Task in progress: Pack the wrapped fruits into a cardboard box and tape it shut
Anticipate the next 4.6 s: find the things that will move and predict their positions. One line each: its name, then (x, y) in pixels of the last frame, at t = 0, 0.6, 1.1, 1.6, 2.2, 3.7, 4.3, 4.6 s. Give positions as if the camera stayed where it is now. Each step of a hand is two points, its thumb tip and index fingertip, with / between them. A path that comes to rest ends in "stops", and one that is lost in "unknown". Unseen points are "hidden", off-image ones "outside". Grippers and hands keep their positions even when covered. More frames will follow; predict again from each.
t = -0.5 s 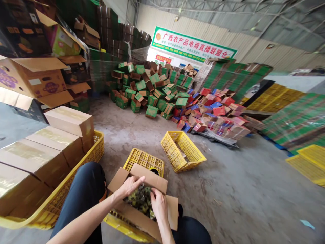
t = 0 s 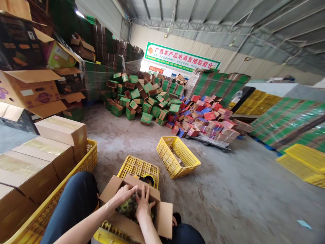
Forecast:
yellow-green fruit in black-dotted wrapper: hidden (146, 206) (156, 212) (176, 218) (172, 216) (185, 214) stops
left hand: (137, 186)/(133, 195) (139, 219)/(140, 212) (130, 216)/(136, 203) (131, 216)/(134, 201) (136, 207)/(137, 206) (134, 198)/(136, 194) (121, 200)/(128, 196) (125, 209)/(126, 209)
right hand: (134, 206)/(133, 195) (149, 216)/(147, 202) (147, 215)/(141, 201) (148, 207)/(145, 201) (152, 198)/(149, 193) (155, 206)/(151, 203) (135, 217)/(127, 220) (132, 212)/(127, 214)

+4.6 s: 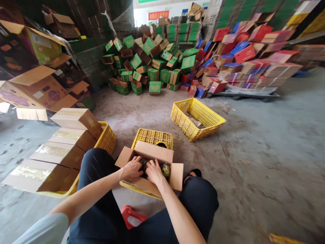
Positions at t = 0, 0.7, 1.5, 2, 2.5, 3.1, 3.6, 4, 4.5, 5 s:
yellow-green fruit in black-dotted wrapper: (166, 170) (166, 170) (166, 170) (166, 170) (166, 170) hidden hidden hidden (153, 171) (149, 165)
yellow-green fruit in black-dotted wrapper: hidden (151, 169) (152, 174) (154, 170) (155, 168) (148, 167) (146, 167) (142, 160) (147, 162) (144, 159)
left hand: (141, 171)/(142, 171) (144, 153)/(146, 154) (140, 163)/(143, 162) unknown
right hand: (149, 173)/(145, 175) (163, 163)/(161, 166) (155, 166)/(153, 161) (159, 160)/(157, 161) (160, 158)/(158, 157) (151, 174)/(155, 163) (153, 173)/(151, 162) (149, 166)/(147, 156) (165, 171)/(162, 168) (166, 165)/(164, 163)

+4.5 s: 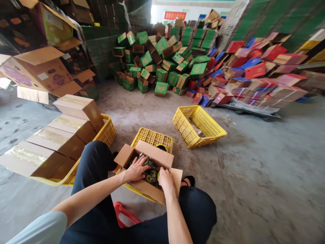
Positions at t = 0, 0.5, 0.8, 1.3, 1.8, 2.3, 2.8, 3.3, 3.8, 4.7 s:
yellow-green fruit in black-dotted wrapper: (158, 177) (161, 172) (154, 168) (157, 170) (153, 169) (151, 167) (156, 165) (154, 171) (153, 170) (149, 168)
left hand: (143, 177)/(151, 168) (152, 171)/(154, 162) (154, 172)/(156, 166) (150, 168)/(152, 165) (146, 161)/(148, 165) (146, 161)/(149, 163) (141, 157)/(149, 159) (152, 171)/(153, 165) (153, 171)/(151, 162) (154, 173)/(151, 162)
right hand: (163, 174)/(160, 170) (166, 169)/(164, 166) (163, 169)/(162, 166) (166, 167)/(164, 166) (165, 166)/(163, 165) (166, 166)/(164, 165) (171, 167)/(169, 167) (170, 167)/(168, 161) (164, 168)/(165, 166) (159, 169)/(159, 162)

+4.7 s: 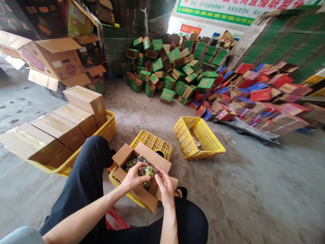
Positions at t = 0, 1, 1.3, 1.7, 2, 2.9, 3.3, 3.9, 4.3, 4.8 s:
yellow-green fruit in black-dotted wrapper: (148, 171) (156, 169) (158, 172) (154, 172) (154, 171) (150, 172) (147, 169) stops
left hand: (150, 177)/(148, 166) (153, 178)/(154, 167) (152, 178)/(153, 168) (152, 180)/(148, 161) (149, 171)/(151, 169) (148, 170)/(148, 162) (146, 172)/(145, 159) (146, 169)/(145, 157) (146, 171)/(146, 163) (144, 164)/(144, 166)
right hand: (157, 174)/(157, 166) (163, 171)/(159, 166) (169, 172)/(162, 163) (159, 173)/(163, 162) (156, 175)/(160, 162) (151, 177)/(153, 167) (158, 171)/(158, 165) (159, 172)/(158, 171) (159, 173)/(159, 172) (160, 173)/(160, 164)

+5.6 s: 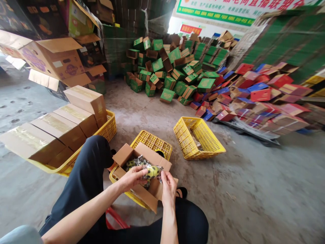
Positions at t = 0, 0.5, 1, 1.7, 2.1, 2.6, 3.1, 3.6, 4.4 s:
yellow-green fruit in black-dotted wrapper: (153, 171) (151, 173) (152, 172) (159, 180) (155, 185) (155, 185) hidden hidden (156, 186)
yellow-green fruit in black-dotted wrapper: (145, 182) (145, 182) (145, 182) (145, 182) (145, 182) (145, 182) (145, 182) (146, 181) (154, 170)
yellow-green fruit in black-dotted wrapper: (142, 161) (142, 161) (142, 161) (142, 161) (142, 161) (139, 160) (135, 157) stops
left hand: (148, 169)/(151, 169) (148, 171)/(151, 170) (149, 169)/(151, 169) (147, 175)/(149, 172) (150, 178)/(154, 176) (147, 172)/(148, 173) (138, 168)/(138, 168) (140, 176)/(144, 173) (149, 171)/(152, 168)
right hand: (162, 171)/(160, 174) (162, 170)/(158, 167) unknown

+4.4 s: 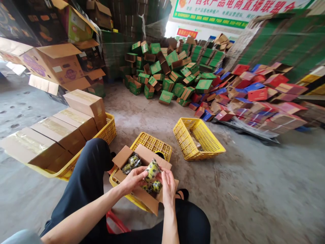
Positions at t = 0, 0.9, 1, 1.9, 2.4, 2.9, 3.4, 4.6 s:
left hand: (149, 172)/(152, 169) (147, 169)/(148, 174) (147, 168)/(147, 174) (141, 162)/(146, 167) (145, 171)/(145, 165) (144, 164)/(145, 163) (145, 173)/(147, 165) (148, 177)/(146, 158)
right hand: (162, 171)/(161, 168) (164, 173)/(163, 172) (164, 173)/(164, 172) (163, 174)/(162, 172) (166, 173)/(161, 170) (157, 175)/(157, 167) (158, 174)/(158, 167) (156, 176)/(159, 165)

